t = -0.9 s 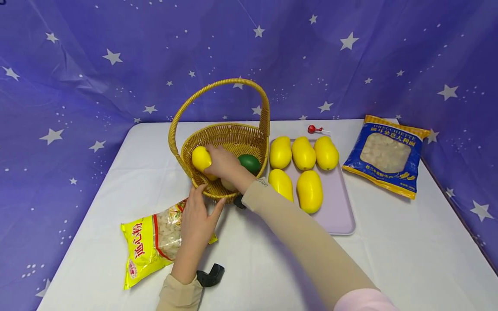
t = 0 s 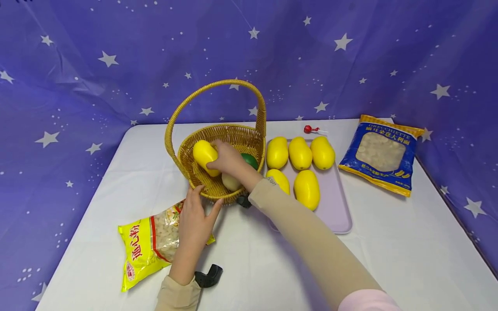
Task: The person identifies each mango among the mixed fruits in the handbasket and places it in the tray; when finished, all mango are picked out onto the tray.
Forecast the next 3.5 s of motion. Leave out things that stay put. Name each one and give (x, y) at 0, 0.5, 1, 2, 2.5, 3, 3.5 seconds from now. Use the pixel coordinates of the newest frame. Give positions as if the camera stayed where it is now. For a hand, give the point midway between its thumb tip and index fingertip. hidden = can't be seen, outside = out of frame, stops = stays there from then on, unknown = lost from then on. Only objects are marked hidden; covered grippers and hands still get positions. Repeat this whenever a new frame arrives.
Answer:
yellow mango: (206, 157) (212, 147) (242, 137) (338, 167) (334, 188) (331, 188) (329, 188)
right hand: (207, 154) (212, 143) (244, 134) (344, 166) (340, 187) (337, 187) (334, 186)

